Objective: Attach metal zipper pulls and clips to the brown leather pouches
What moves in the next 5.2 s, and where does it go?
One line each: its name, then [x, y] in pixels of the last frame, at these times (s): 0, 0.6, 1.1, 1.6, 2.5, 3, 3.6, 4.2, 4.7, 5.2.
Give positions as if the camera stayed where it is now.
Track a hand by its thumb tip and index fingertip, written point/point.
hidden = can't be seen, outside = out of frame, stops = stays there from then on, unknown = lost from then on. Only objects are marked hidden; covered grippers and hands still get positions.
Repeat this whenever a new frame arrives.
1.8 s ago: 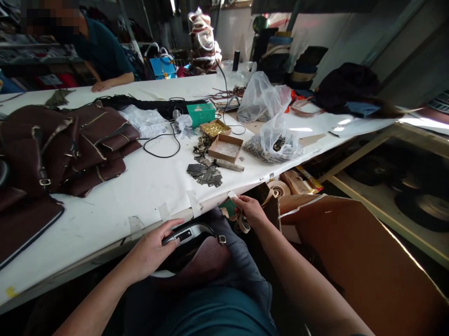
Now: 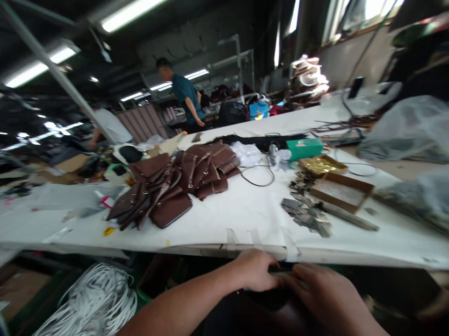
brown leather pouch with buckle: [263, 310] [278, 314] [293, 319] [293, 324] outside hidden hidden hidden hidden hidden
plain-backed brown leather pouch: [201, 170] [201, 170] [201, 170] [201, 170] [201, 170] [201, 170] [201, 170] [200, 165] [215, 184] [223, 190]
tape strip with tan backing: hidden hidden [363, 310] [350, 294] [421, 322] hidden hidden hidden hidden hidden
left hand: [285, 288]/[279, 279] [280, 279]/[279, 275] [287, 286]/[276, 297] [276, 290]/[279, 282] [299, 276]/[294, 279] unknown

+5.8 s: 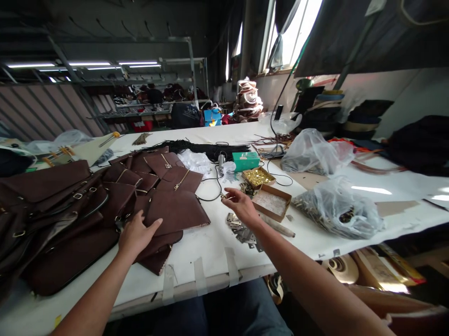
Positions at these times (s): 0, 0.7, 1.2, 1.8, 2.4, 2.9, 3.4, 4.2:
plain-backed brown leather pouch: [174, 211] [156, 238] stops
brown leather pouch with front zipper: hidden [208, 235] [215, 247] stops
brass clasp: [224, 195] [252, 255] [269, 275] [248, 293] [235, 310] [240, 324] outside [228, 311]
left hand: [159, 218]/[143, 211] [202, 261]/[211, 236] [245, 285]/[246, 270] [240, 306]/[241, 295] [226, 314]/[232, 310] [224, 326]/[234, 329] [220, 315]/[224, 302] [199, 271]/[200, 254]
right hand: [223, 201]/[223, 191] [264, 258]/[256, 244] [276, 290]/[272, 273] [246, 302]/[248, 285] [233, 331]/[237, 321] outside outside [227, 326]/[232, 321]

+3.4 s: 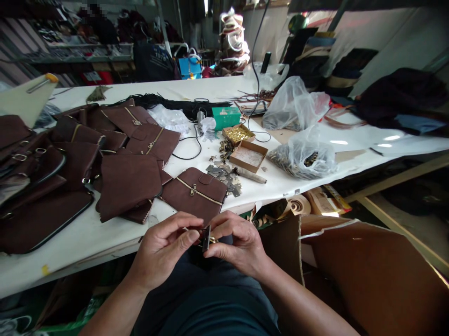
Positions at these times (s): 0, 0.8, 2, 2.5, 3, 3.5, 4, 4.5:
brown leather pouch with front zipper: [195, 193] [195, 193] [197, 200] [184, 212] [187, 225] [176, 235] [179, 234] [178, 243]
brass clasp: [208, 240] [203, 227] [209, 209] [209, 213] [203, 214] [183, 212] [184, 217] [187, 224]
left hand: [195, 230]/[199, 223] [178, 209]/[179, 197] [203, 181]/[207, 169] [190, 192]/[190, 179] [181, 204]/[176, 203] [171, 222]/[181, 214] [175, 225]/[184, 218] [177, 231]/[190, 225]
right hand: [203, 260]/[210, 245] [201, 236]/[206, 233] [205, 212]/[210, 214] [207, 217]/[210, 218] [200, 218]/[206, 217] [181, 217]/[184, 217] [181, 224]/[183, 222] [184, 230]/[188, 230]

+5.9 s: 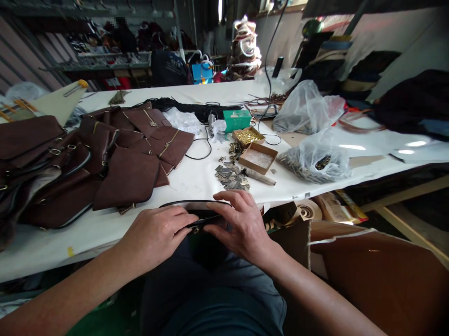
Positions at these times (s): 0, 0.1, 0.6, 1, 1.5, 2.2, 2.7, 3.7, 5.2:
brown leather pouch with front zipper: [200, 226] [199, 225] [192, 221] [188, 222] [151, 227] [173, 223] [172, 219] [172, 218] [168, 220]
small metal backing plate: hidden hidden hidden hidden hidden hidden hidden [242, 190] [197, 221]
left hand: [188, 225]/[198, 220] [189, 224]/[198, 220] [184, 221]/[193, 220] [180, 226]/[188, 225] [142, 252]/[155, 246] [191, 258]/[196, 238] [197, 244]/[201, 233] [199, 241]/[199, 228] [193, 240]/[195, 224]
right hand: [204, 228]/[206, 210] [202, 228]/[204, 214] [199, 221]/[198, 219] [198, 228]/[190, 228] [160, 245]/[167, 241] [199, 222]/[195, 229] [200, 221]/[204, 226] [242, 192]/[244, 190] [199, 225]/[195, 218]

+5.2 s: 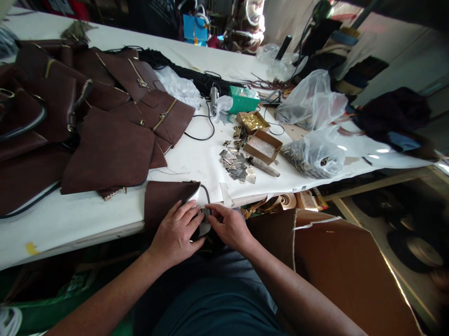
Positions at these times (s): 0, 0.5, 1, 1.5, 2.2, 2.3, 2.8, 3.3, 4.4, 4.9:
brown leather pouch with front zipper: [174, 210] [174, 210] [173, 209] [176, 210] [174, 208] [172, 209] [172, 209] [171, 207] [229, 256] [223, 243]
small metal backing plate: [206, 212] [206, 211] [206, 212] [206, 214] [206, 214] [205, 215] [204, 217] [202, 215] [217, 238] [206, 225]
metal rod tool: [265, 167] [265, 167] [265, 167] [260, 163] [214, 190] [212, 192] [212, 197] [218, 203] [229, 220] [206, 207]
left hand: [204, 232]/[206, 215] [205, 233]/[208, 215] [205, 232]/[207, 214] [210, 235]/[210, 216] [207, 234]/[207, 213] [206, 234]/[206, 213] [204, 234]/[205, 213] [204, 231]/[205, 211] [214, 244]/[210, 234] [209, 228]/[209, 235]
right hand: [209, 216]/[204, 208] [211, 216]/[204, 208] [211, 216]/[206, 208] [257, 165]/[260, 158] [211, 175]/[211, 184] [208, 175]/[209, 186] [201, 188]/[209, 204] [200, 204]/[207, 216] [241, 234]/[237, 240] [192, 195]/[202, 212]

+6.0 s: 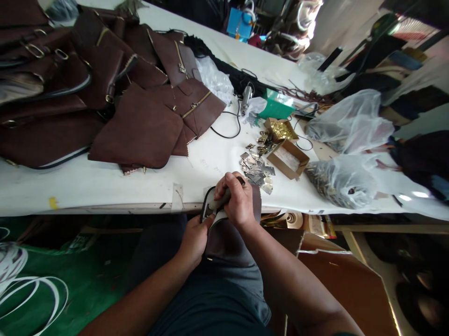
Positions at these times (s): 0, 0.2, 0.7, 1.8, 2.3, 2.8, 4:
brown leather pouch with front zipper: [229, 233] [229, 236] [227, 238] [234, 240] [255, 250] [236, 269] [228, 253]
small metal backing plate: [210, 214] [210, 213] [210, 211] [218, 226] [228, 238] [237, 250] [229, 231]
metal rod tool: [226, 195] [220, 203] [231, 204] [285, 174] [298, 184] stops
left hand: [219, 213]/[218, 218] [221, 215]/[220, 219] [225, 223]/[221, 221] [223, 237]/[214, 242] [249, 244]/[241, 240] [242, 259]/[226, 255] [231, 236]/[227, 220]
right hand: [227, 174]/[225, 192] [212, 194]/[216, 208] [228, 200]/[225, 210] [282, 178]/[283, 178] [297, 207]/[285, 197] [295, 231]/[289, 230] [294, 217]/[291, 222]

